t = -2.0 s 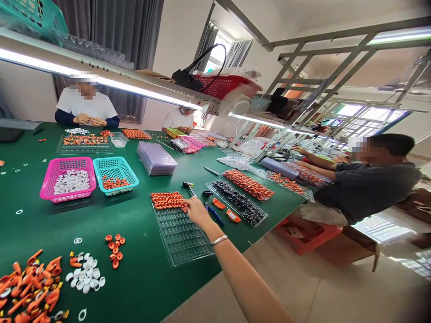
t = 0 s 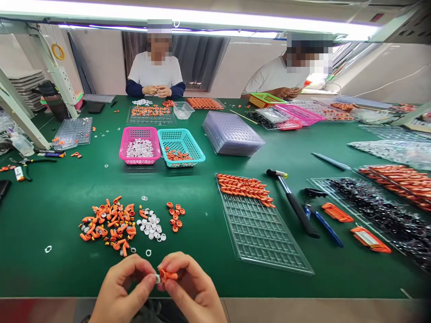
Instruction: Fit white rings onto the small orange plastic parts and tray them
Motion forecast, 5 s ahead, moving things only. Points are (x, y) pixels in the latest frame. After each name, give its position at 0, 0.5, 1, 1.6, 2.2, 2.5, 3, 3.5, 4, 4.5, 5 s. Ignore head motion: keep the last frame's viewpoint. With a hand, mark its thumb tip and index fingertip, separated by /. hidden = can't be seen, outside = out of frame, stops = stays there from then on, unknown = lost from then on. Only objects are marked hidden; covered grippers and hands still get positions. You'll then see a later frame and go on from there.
orange plastic stem housing: (169, 275) (171, 285) (170, 286) (173, 283) (175, 279) (175, 279) (174, 272) (199, 276) (197, 275) (191, 273) (191, 275)
white plastic ring: hidden hidden hidden hidden hidden hidden hidden hidden hidden (153, 234) (164, 265)
left hand: (155, 274)/(155, 284) (153, 274)/(154, 279) (157, 278)/(151, 275) (150, 283)/(152, 281) (149, 282)/(154, 278) (149, 279)/(154, 275) (150, 280)/(156, 280) (151, 252)/(154, 256) (150, 234)/(154, 240) (151, 242)/(160, 240) (167, 268)/(174, 260)
right hand: (168, 281)/(167, 273) (163, 281)/(160, 285) (164, 280)/(156, 281) (166, 279)/(160, 284) (164, 273)/(165, 285) (161, 273)/(165, 284) (160, 268)/(164, 279) (187, 279)/(189, 283) (182, 272)/(185, 281) (173, 269)/(179, 277) (175, 269)/(179, 279)

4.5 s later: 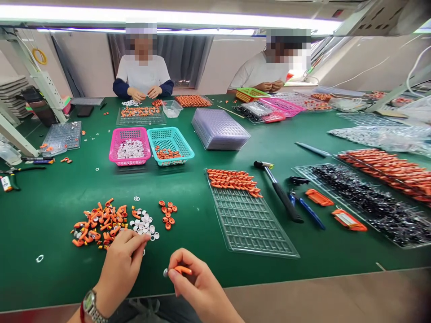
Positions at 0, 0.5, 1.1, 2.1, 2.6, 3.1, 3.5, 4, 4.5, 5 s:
orange plastic stem housing: (182, 270) (182, 271) (175, 275) (176, 279) (173, 280) (172, 280) (170, 277) (167, 274) (167, 274) (177, 266)
white plastic ring: (146, 235) (156, 264) (159, 273) (160, 276) (156, 278) (156, 277) (154, 274) (157, 271) (158, 270) (170, 264)
left hand: (143, 243)/(153, 240) (159, 267)/(166, 259) (161, 276)/(167, 265) (156, 279)/(156, 259) unknown
right hand: (164, 268)/(172, 275) (166, 268)/(171, 277) (162, 274)/(167, 279) (163, 278)/(168, 283) (162, 281)/(163, 279) (162, 283)/(161, 283) (163, 282)/(159, 273) (162, 276)/(161, 272) (167, 275)/(161, 271) (171, 265)/(174, 273)

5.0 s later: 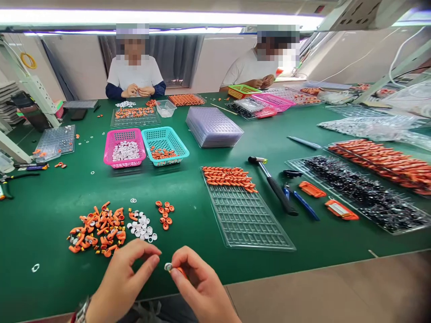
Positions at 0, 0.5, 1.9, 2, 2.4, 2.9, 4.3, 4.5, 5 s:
orange plastic stem housing: (175, 268) (186, 266) (179, 278) (179, 278) (180, 281) (176, 276) (163, 279) stops
white plastic ring: (168, 266) (179, 263) (164, 272) (164, 272) (164, 274) hidden (156, 274) (156, 275) hidden
round orange plastic cap: hidden (169, 220) hidden hidden hidden hidden (155, 274) (155, 275) (161, 281)
left hand: (157, 256)/(162, 260) (165, 222)/(170, 228) (163, 278)/(168, 272) (163, 278)/(169, 272) (160, 279)/(168, 274) (160, 281)/(169, 280) (158, 279)/(159, 273) (157, 282)/(158, 274) (163, 285)/(163, 277)
right hand: (169, 268)/(172, 275) (184, 260)/(183, 272) (172, 271)/(172, 284) (172, 271)/(172, 284) (172, 275)/(172, 286) (170, 277)/(170, 281) (163, 273)/(159, 277) (162, 277)/(161, 277) (160, 278)/(157, 280)

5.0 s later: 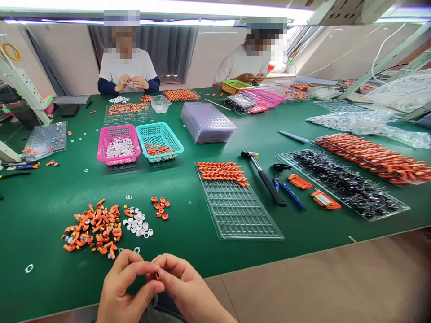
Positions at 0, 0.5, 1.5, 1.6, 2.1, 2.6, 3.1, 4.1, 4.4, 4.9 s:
orange plastic stem housing: (159, 275) (159, 277) (157, 281) (156, 281) (157, 281) (158, 275) (157, 280) (159, 293) (158, 281) (157, 279)
round orange plastic cap: (157, 275) (159, 278) (153, 264) (155, 264) (169, 278) (167, 272) (162, 283) hidden hidden hidden
left hand: (159, 280)/(159, 272) (159, 286)/(156, 275) (153, 275)/(152, 269) (151, 270)/(152, 263) (151, 276)/(151, 278) (156, 283)/(160, 288) (159, 282)/(161, 283) (151, 285)/(161, 279) (151, 283)/(160, 278) (150, 281)/(159, 279)
right hand: (156, 273)/(153, 275) (165, 278)/(163, 272) (155, 294)/(158, 270) (155, 292)/(157, 268) (158, 291)/(165, 277) (157, 281)/(163, 276) (159, 285)/(160, 282) (156, 307)/(154, 295) (163, 284)/(155, 280) (166, 281)/(157, 280)

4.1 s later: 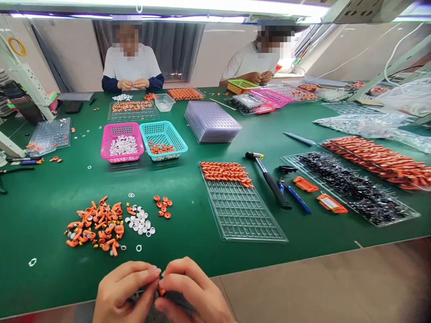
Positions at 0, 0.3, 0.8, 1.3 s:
orange plastic stem housing: (162, 290) (160, 278) (159, 276) (157, 275)
right hand: (158, 304)/(156, 292) (165, 282)/(157, 277) (168, 279)/(159, 278) (169, 289)/(155, 284)

